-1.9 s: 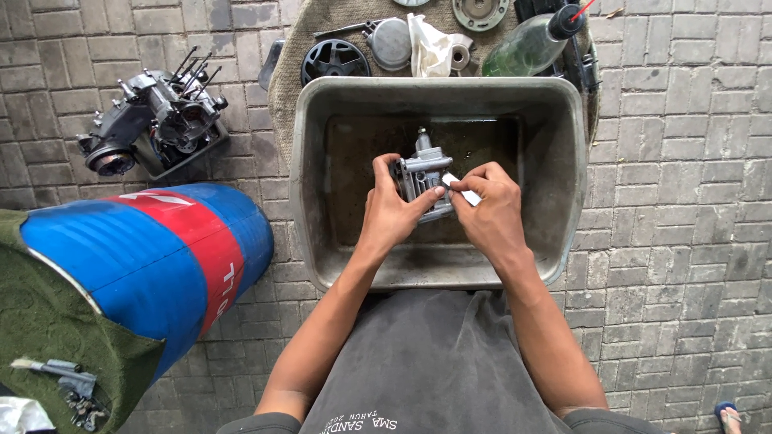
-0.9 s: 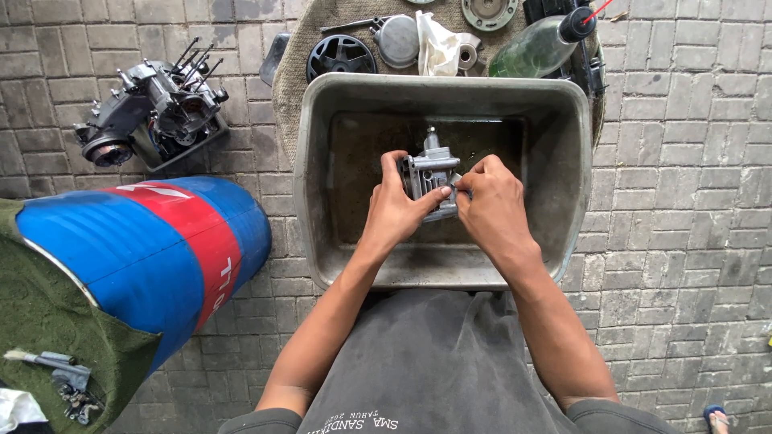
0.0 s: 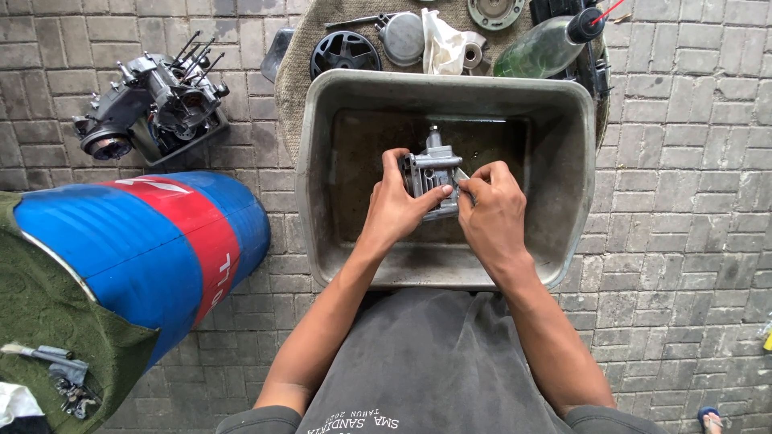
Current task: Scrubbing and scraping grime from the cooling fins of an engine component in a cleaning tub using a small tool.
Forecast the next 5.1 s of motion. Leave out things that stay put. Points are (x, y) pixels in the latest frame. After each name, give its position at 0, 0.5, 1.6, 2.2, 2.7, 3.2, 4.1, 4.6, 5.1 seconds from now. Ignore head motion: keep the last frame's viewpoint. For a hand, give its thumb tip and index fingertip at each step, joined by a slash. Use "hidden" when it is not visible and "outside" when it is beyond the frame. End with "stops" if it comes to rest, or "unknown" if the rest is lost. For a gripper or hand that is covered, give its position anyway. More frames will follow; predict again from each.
small flat scraper blade: (462, 180) (462, 186) (470, 181) (467, 180) (469, 187) (471, 191) (462, 202) (460, 203) (458, 211)
left hand: (450, 190)/(409, 153) (452, 190)/(410, 153) (446, 191)/(407, 154) (452, 191)/(409, 154) (454, 198)/(413, 154) (449, 204)/(418, 157) (437, 201)/(418, 153) stops
right hand: (465, 191)/(460, 187) (459, 193)/(457, 190) (472, 184)/(470, 180) (468, 184)/(468, 184) (469, 197)/(470, 195) (470, 200)/(471, 197) (470, 213)/(469, 211) (469, 220)/(467, 215) (465, 227)/(462, 222)

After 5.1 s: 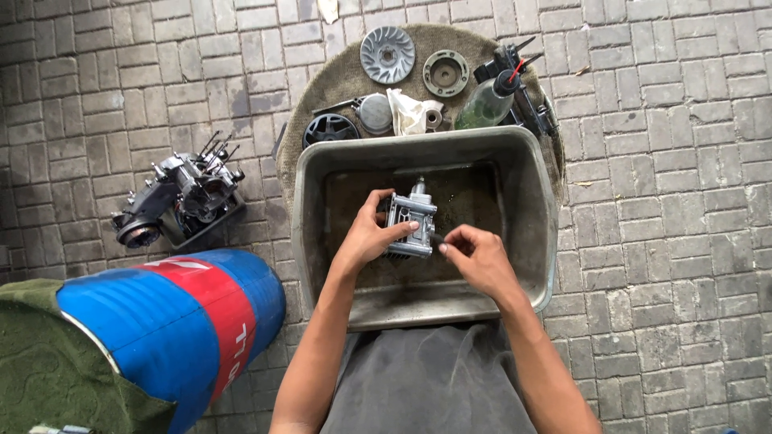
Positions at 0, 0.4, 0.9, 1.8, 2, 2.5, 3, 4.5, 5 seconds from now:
silver finned engine cylinder: (411, 224) (412, 226) (409, 228) (414, 233) (414, 229) (413, 227) (414, 228) (426, 234) (415, 231)
left hand: (416, 227)/(395, 194) (417, 229)/(396, 195) (416, 231)/(394, 196) (420, 234)/(396, 203) (420, 232)/(395, 201) (419, 228)/(392, 202) (421, 231)/(392, 201) (438, 239)/(409, 197) (420, 237)/(396, 198)
right hand: (448, 252)/(445, 248) (448, 258)/(445, 255) (453, 253)/(451, 247) (453, 245)/(452, 240) (454, 245)/(452, 244) (455, 240)/(454, 241) (458, 244)/(456, 242) (453, 255)/(462, 255) (457, 253)/(456, 249)

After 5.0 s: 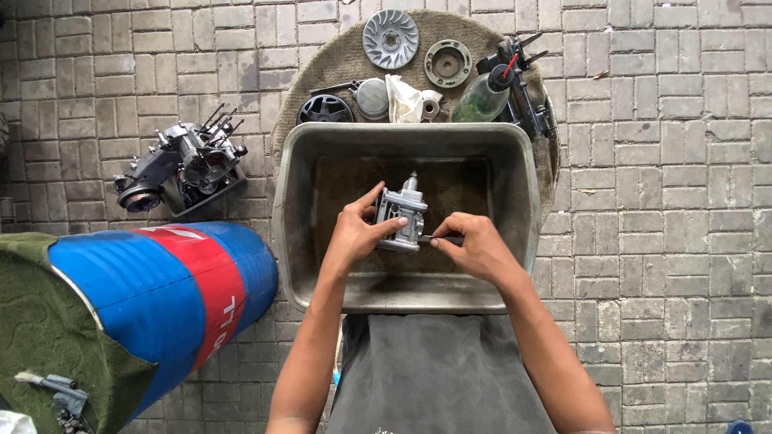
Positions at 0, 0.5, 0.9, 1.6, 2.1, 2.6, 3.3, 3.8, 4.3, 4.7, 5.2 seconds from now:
small flat scraper blade: (428, 239) (426, 234) (435, 221) (426, 221) (419, 228) (419, 231) (427, 233) (432, 235) (427, 225) (426, 230) (427, 235)
left hand: (402, 226)/(385, 185) (398, 226)/(381, 185) (395, 237)/(377, 193) (395, 214)/(380, 190) (369, 193)/(373, 200) (407, 201)/(382, 194) (390, 198)/(367, 177) (396, 208)/(374, 184) stops
right hand: (438, 246)/(438, 242) (433, 240)/(432, 237) (442, 231)/(442, 230) (412, 237)/(420, 233) (406, 242)/(415, 242) (406, 247)/(416, 246) (431, 217)/(419, 218) (436, 245)/(429, 231) (432, 233)/(426, 221) (429, 239)/(423, 228) (430, 245)/(425, 234)

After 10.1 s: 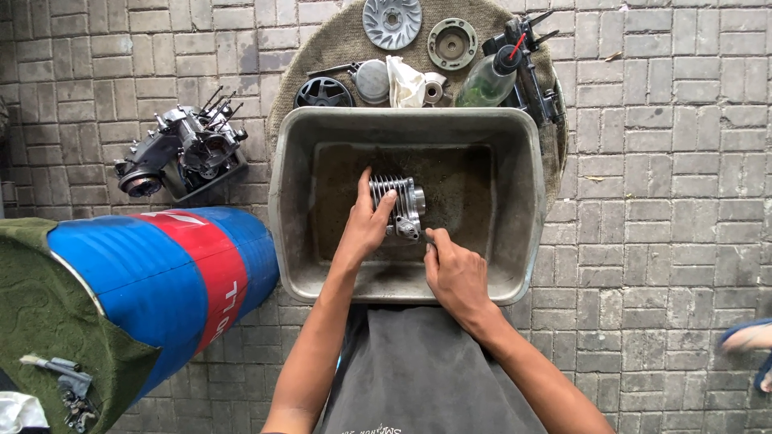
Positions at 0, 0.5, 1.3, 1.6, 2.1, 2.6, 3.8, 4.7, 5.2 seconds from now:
small flat scraper blade: (429, 239) (426, 236) (431, 241) (431, 234) (432, 221) (442, 212) (424, 216) stops
left hand: (394, 193)/(371, 170) (394, 193)/(371, 170) (394, 194)/(370, 170) (395, 201)/(367, 179) (426, 219)/(422, 210) (368, 186)/(366, 182) (395, 183)/(375, 180) stops
right hand: (434, 246)/(428, 237) (431, 242)/(426, 233) (434, 251)/(429, 239) (437, 245)/(431, 234) (433, 229)/(426, 223) (444, 221)/(441, 218) (432, 229)/(422, 210) (440, 225)/(427, 203) (439, 232)/(428, 206)

